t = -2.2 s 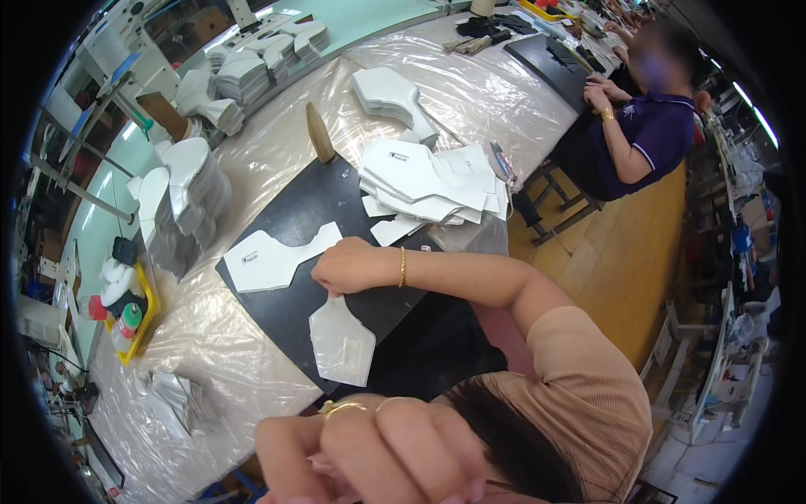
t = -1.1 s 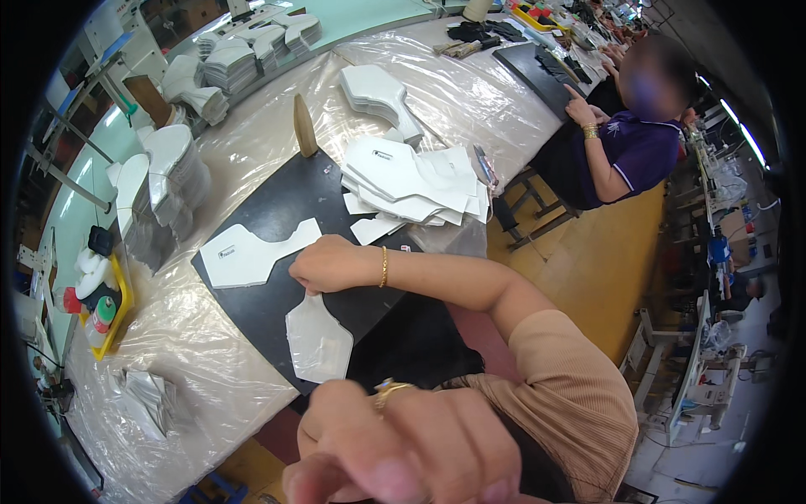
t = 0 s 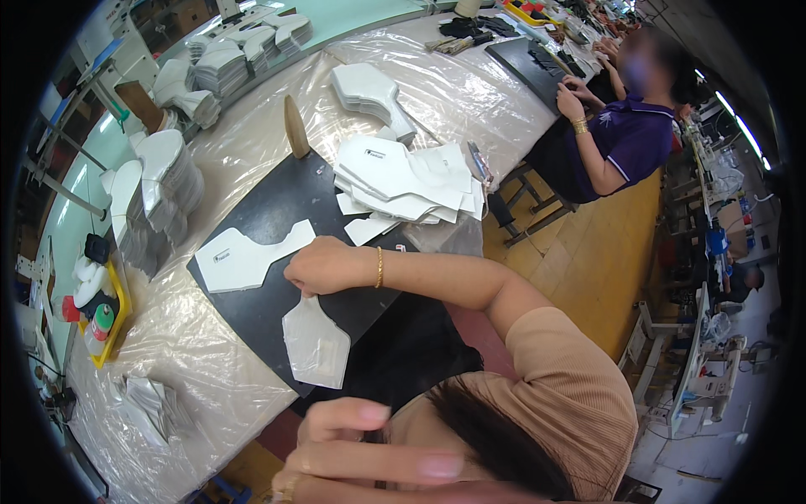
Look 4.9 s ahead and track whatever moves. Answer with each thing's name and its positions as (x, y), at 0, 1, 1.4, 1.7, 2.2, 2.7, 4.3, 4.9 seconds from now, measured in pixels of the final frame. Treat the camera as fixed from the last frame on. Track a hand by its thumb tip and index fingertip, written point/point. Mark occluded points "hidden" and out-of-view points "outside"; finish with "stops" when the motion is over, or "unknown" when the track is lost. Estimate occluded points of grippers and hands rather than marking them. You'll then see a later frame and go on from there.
white shoe panel with logo and backing: (315, 343) (313, 317) (314, 299) (315, 297) (312, 298) (314, 304) (315, 325) (318, 359)
left hand: outside (351, 321)/(314, 297) (351, 321)/(313, 297) (352, 321)/(310, 298) (351, 327)/(309, 302) (351, 326)/(306, 304) (352, 365)/(328, 333) (279, 363)/(284, 339)
right hand: (308, 295)/(308, 287) (316, 285)/(317, 272) (321, 258)/(313, 246) (323, 251)/(313, 239) (323, 252)/(307, 236) (334, 295)/(314, 247) (333, 302)/(316, 256) (334, 315)/(338, 305)

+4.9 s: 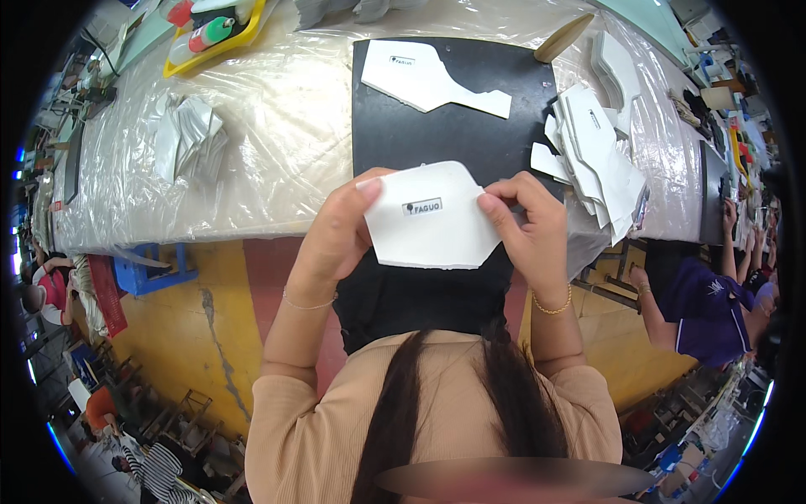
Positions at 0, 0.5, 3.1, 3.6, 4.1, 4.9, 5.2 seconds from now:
white shoe panel with logo and backing: (431, 222) (450, 219) (591, 130) (585, 126) stops
white leather shoe panel with window cutout: (416, 78) (416, 78) (416, 78) (416, 78) (409, 85) (434, 199) (441, 206)
left hand: (392, 190)/(408, 175) (435, 219)/(423, 172) unknown
right hand: (480, 199)/(489, 195) (507, 200)/(517, 199) (562, 171)/(570, 155) (490, 146)/(492, 127) (416, 120)/(428, 73) (502, 213)/(514, 180) (518, 225)/(533, 194)

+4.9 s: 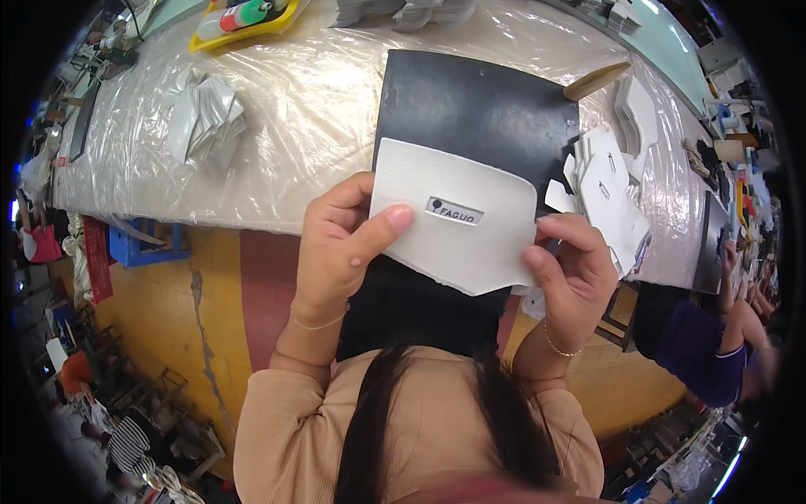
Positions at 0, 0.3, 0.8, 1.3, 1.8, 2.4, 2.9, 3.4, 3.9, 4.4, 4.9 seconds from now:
white leather shoe panel with window cutout: (460, 229) (467, 240) (472, 194) (466, 194) (465, 195) (496, 202) (494, 204) (493, 205) (484, 205) (473, 217) (473, 207)
left hand: (397, 210)/(406, 180) (411, 224)/(417, 194) (431, 190)/(446, 186) (475, 234)/(467, 228) (481, 247)/(472, 234) (460, 231)/(468, 221) (445, 231)/(450, 229) (443, 228)/(439, 232) (448, 233)/(442, 233) (448, 222)/(448, 228) (440, 229)/(436, 231)
right hand: (518, 249)/(535, 220) (531, 263)/(552, 236) (486, 241)/(494, 211) (485, 225)/(484, 213) (492, 230)/(489, 232) (475, 226)/(479, 224) (460, 234)/(468, 232) (457, 238)/(462, 234) (460, 242)/(471, 237) (463, 233)/(470, 231) (454, 235)/(461, 233)

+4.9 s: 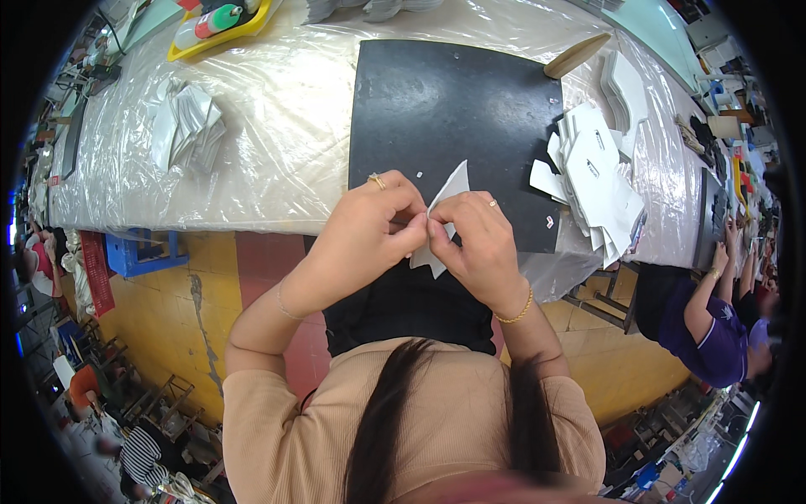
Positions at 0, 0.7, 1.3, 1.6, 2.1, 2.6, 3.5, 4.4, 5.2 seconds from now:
white leather shoe panel with window cutout: (448, 193) (456, 205) (478, 210) (453, 230) (475, 251) (498, 225) (471, 243) (659, 271) (566, 229)
fabric backing with FAGUO label: hidden hidden (455, 210) (439, 226) (448, 258) (448, 236) (423, 247) (431, 212) (415, 178)
left hand: (418, 217)/(416, 220) (444, 230)/(440, 224) (430, 200)/(432, 207) (465, 235)/(437, 235) (461, 232)/(440, 257) (430, 206)/(425, 230) (429, 234)/(419, 241) (383, 180)/(384, 188) (396, 188)/(374, 135)
right hand: (434, 223)/(440, 220) (453, 216)/(465, 212) (495, 206)/(493, 212) (459, 245)/(469, 246) (485, 240)/(483, 259) (526, 219)/(490, 200) (484, 235)/(466, 239) (692, 287)/(697, 267) (585, 222)/(572, 227)

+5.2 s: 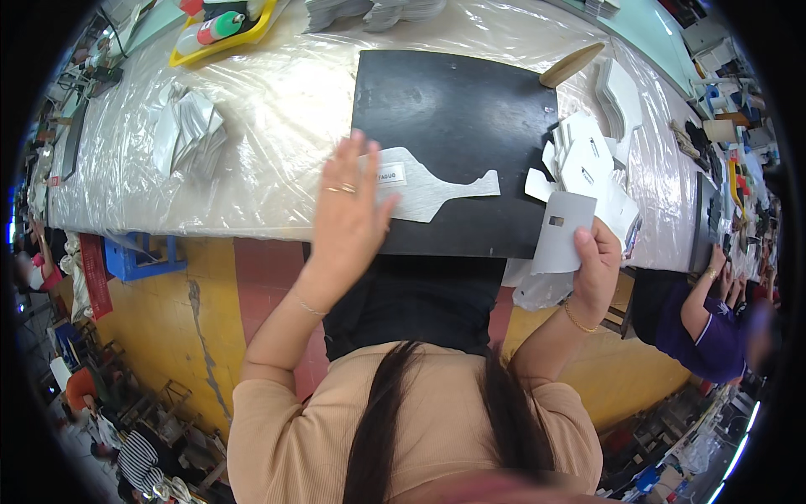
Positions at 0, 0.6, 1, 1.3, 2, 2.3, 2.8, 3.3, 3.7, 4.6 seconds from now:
white leather shoe panel with window cutout: (560, 236) (499, 248) (438, 242) (437, 243) (416, 206) stops
fabric backing with FAGUO label: (413, 186) (433, 200) (412, 189) stops
left hand: (394, 196)/(373, 144) (436, 236)/(433, 185) (432, 255)/(436, 233) (407, 228)/(420, 221) (387, 204)/(377, 218) stops
right hand: (579, 228)/(567, 233) (494, 259)/(513, 267) (439, 278)/(445, 265) (465, 248)/(473, 240) (449, 199)/(466, 201) stops

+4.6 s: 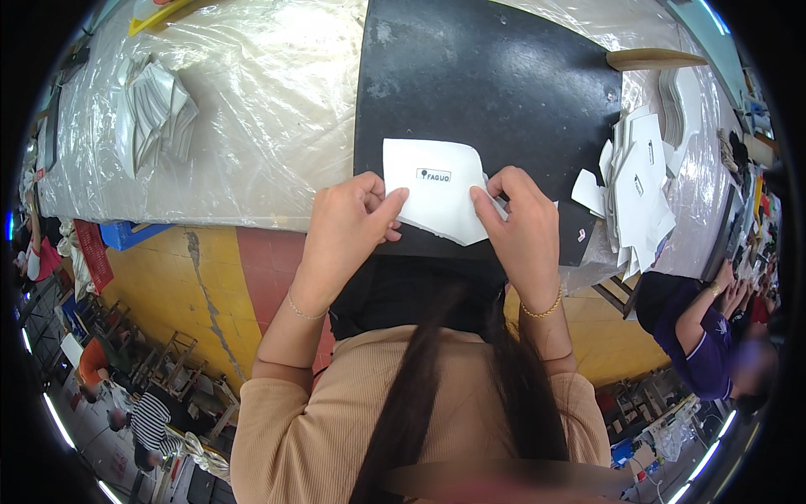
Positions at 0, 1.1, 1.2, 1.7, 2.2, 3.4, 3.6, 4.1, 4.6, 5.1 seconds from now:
white leather shoe panel with window cutout: (437, 193) (436, 196) (436, 196) (441, 198) (447, 197) (420, 211) (415, 210) (406, 232) (381, 315) (464, 219)
fabric backing with FAGUO label: (435, 175) (435, 175) (435, 175) (435, 175) (435, 175) (448, 185) (448, 178) (445, 180) (451, 181) (386, 156)
left hand: (404, 191)/(389, 208) (379, 203)/(369, 190) (384, 208)/(375, 192) (429, 248)/(426, 196) (433, 219)/(438, 182) (433, 161)/(406, 142) (425, 175)/(399, 144) (408, 174)/(397, 158) (424, 155)/(437, 117) (407, 233)/(406, 193)
right hand: (477, 192)/(496, 194) (477, 192)/(494, 194) (476, 192)/(493, 194) (477, 187)/(494, 187) (477, 189)/(494, 188) (465, 230)/(463, 227) (465, 223)/(463, 223) (440, 263)/(438, 259) (432, 328)/(429, 317) (519, 225)/(524, 214)

